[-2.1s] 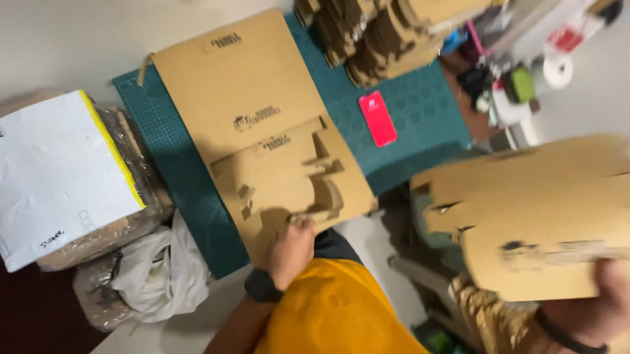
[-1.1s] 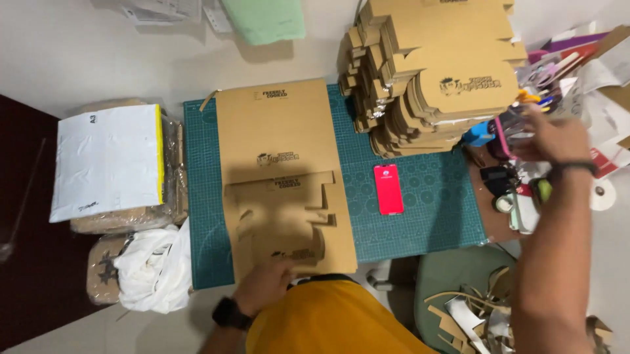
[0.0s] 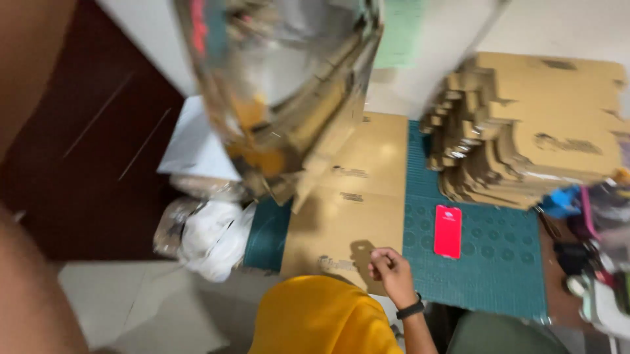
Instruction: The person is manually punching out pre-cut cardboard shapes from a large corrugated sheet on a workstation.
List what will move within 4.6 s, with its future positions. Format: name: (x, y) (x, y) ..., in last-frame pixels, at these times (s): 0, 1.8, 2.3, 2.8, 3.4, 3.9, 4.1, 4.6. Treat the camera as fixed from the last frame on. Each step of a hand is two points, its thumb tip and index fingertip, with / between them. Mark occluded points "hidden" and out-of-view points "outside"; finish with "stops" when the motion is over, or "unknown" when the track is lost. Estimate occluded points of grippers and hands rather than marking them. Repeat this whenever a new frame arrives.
large printed cardboard sheet with a cut-out hole: (295, 113) (333, 181) (348, 189) (351, 197) (345, 195) (352, 196) stops
left hand: (334, 0)/(329, 37) (342, 29)/(365, 22) (292, 182)/(293, 186) (294, 260)/(283, 245) (300, 243)/(293, 242) (304, 244)/(299, 251) (299, 243)/(289, 249) (298, 244)/(290, 248)
right hand: (374, 257)/(371, 259) (389, 240)/(387, 230) (377, 227)/(389, 233) (380, 246)/(405, 253) (343, 251)/(344, 251) (307, 257)/(312, 260) (302, 251)/(305, 260) (305, 251)/(306, 258)

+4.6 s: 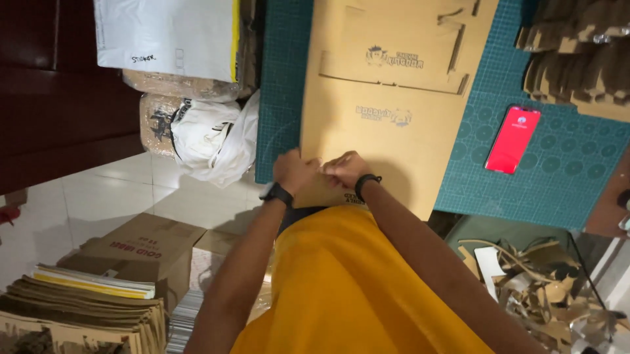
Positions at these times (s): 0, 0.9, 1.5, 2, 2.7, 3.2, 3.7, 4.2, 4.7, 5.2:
large printed cardboard sheet with a cut-out hole: (389, 95) (380, 94) (383, 91) (386, 89) (378, 93) stops
left hand: (314, 161)/(304, 162) (312, 163)/(301, 163) (319, 160)/(301, 157) (314, 159)/(293, 147) (324, 210)/(311, 209) (337, 211)/(321, 196) (321, 206)/(311, 199) (338, 202)/(327, 194) (335, 205)/(330, 190) (339, 200)/(331, 199)
right hand: (324, 172)/(326, 179) (329, 166)/(336, 176) (340, 166)/(337, 173) (425, 185)/(442, 179) (380, 94)/(383, 78) (383, 90)/(382, 83) (387, 93)/(386, 86) stops

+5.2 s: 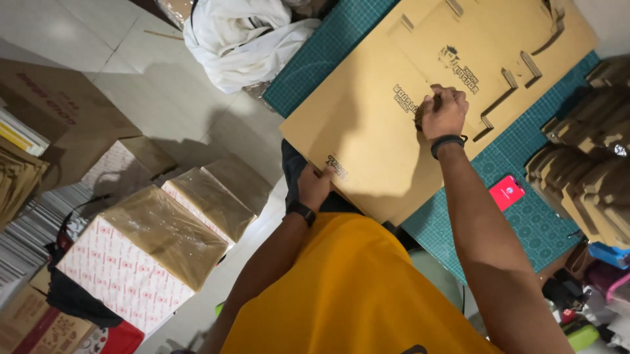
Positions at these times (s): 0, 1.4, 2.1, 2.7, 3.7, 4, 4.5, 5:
large printed cardboard sheet with a cut-out hole: (425, 88) (429, 98) (418, 96) (420, 97) (417, 100) (427, 91) (429, 94) (425, 89)
left hand: (332, 163)/(320, 161) (373, 44)/(369, 32) (385, 33)/(377, 24) (387, 39)/(367, 40) (312, 110)/(306, 99) (310, 111)/(309, 102) (322, 120)/(324, 114) (331, 124)/(326, 95)
right hand: (428, 97)/(434, 91) (473, 147)/(496, 145) (474, 139)/(477, 145) (462, 139)/(467, 141) (338, 128)/(331, 135) (332, 111)/(328, 133) (330, 109)/(326, 129) (325, 115)/(327, 132)

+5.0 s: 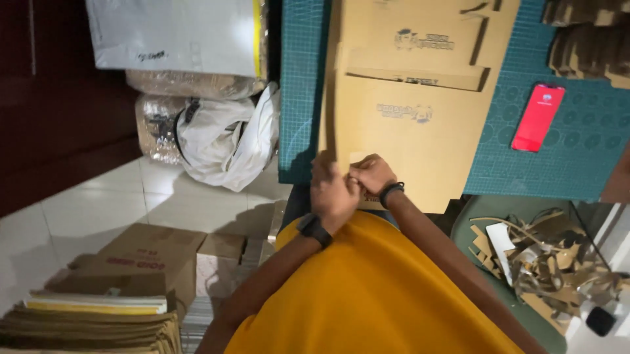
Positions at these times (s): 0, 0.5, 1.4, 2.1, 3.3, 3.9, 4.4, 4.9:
left hand: (352, 177)/(332, 158) (338, 166)/(325, 160) (355, 174)/(333, 161) (359, 169)/(348, 158) (350, 173)/(327, 152) (340, 166)/(322, 152) (342, 170)/(329, 165) (352, 172)/(338, 169)
right hand: (342, 171)/(351, 177) (343, 165)/(349, 180) (348, 171)/(356, 170) (362, 173)/(363, 183) (355, 169)/(360, 184) (351, 168)/(359, 183) (351, 169)/(360, 184) (356, 170)/(362, 184)

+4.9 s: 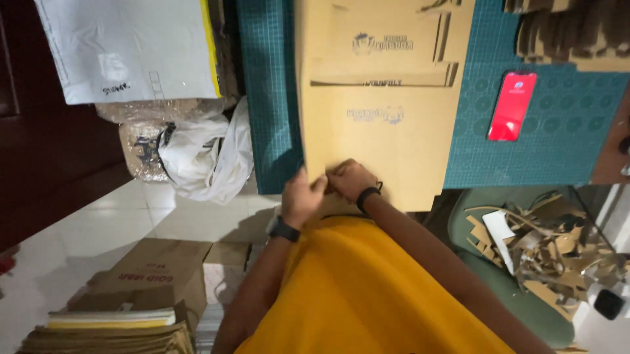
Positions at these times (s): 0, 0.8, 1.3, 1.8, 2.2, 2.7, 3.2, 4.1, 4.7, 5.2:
large printed cardboard sheet with a cut-out hole: (377, 93) (375, 92) (372, 91) (366, 94) (366, 92) (363, 91) (362, 92) (376, 113) (373, 133) (376, 136)
left hand: (326, 178)/(312, 177) (306, 153)/(304, 160) (313, 163)/(299, 168) (314, 197)/(294, 188) (312, 196)/(295, 191) (306, 201)/(294, 198) (306, 204)/(292, 204) (311, 212)/(309, 209) (297, 218)/(314, 211) (304, 214)/(322, 216)
right hand: (328, 177)/(336, 189) (326, 198)/(341, 192) (326, 193)/(343, 183) (325, 194)/(338, 185) (325, 191)/(338, 183) (324, 197)/(340, 185) (325, 195)/(336, 185) (361, 199)/(366, 204) (363, 213)/(373, 217) (360, 215)/(369, 215)

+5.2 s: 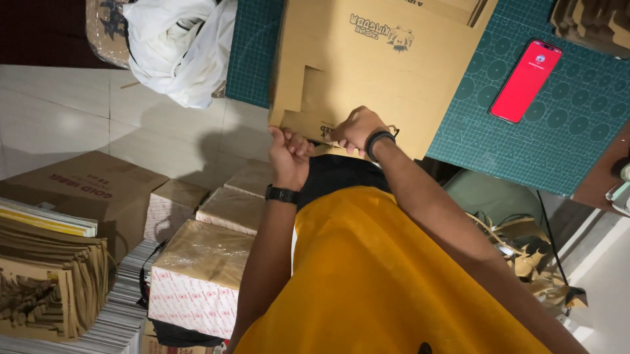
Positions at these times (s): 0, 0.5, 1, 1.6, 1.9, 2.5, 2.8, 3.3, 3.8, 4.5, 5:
large printed cardboard sheet with a cut-out hole: (374, 51) (373, 46) (382, 16) (377, 16) (371, 19) (380, 15) stops
left hand: (268, 127)/(288, 136) (263, 124)/(284, 134) (264, 116)/(275, 124) (267, 122)/(256, 113) (269, 118)/(240, 97) (379, 165)/(423, 120) (382, 166)/(423, 119) (383, 162)/(425, 120) stops
right hand: (328, 141)/(339, 145) (328, 140)/(337, 143) (402, 120)/(397, 129) (393, 155)/(391, 161) (386, 168)/(372, 166) (388, 164)/(360, 170) (390, 163)/(363, 175) (389, 165)/(365, 181) (396, 165)/(372, 180) (390, 165)/(375, 181) (378, 166)/(369, 178)

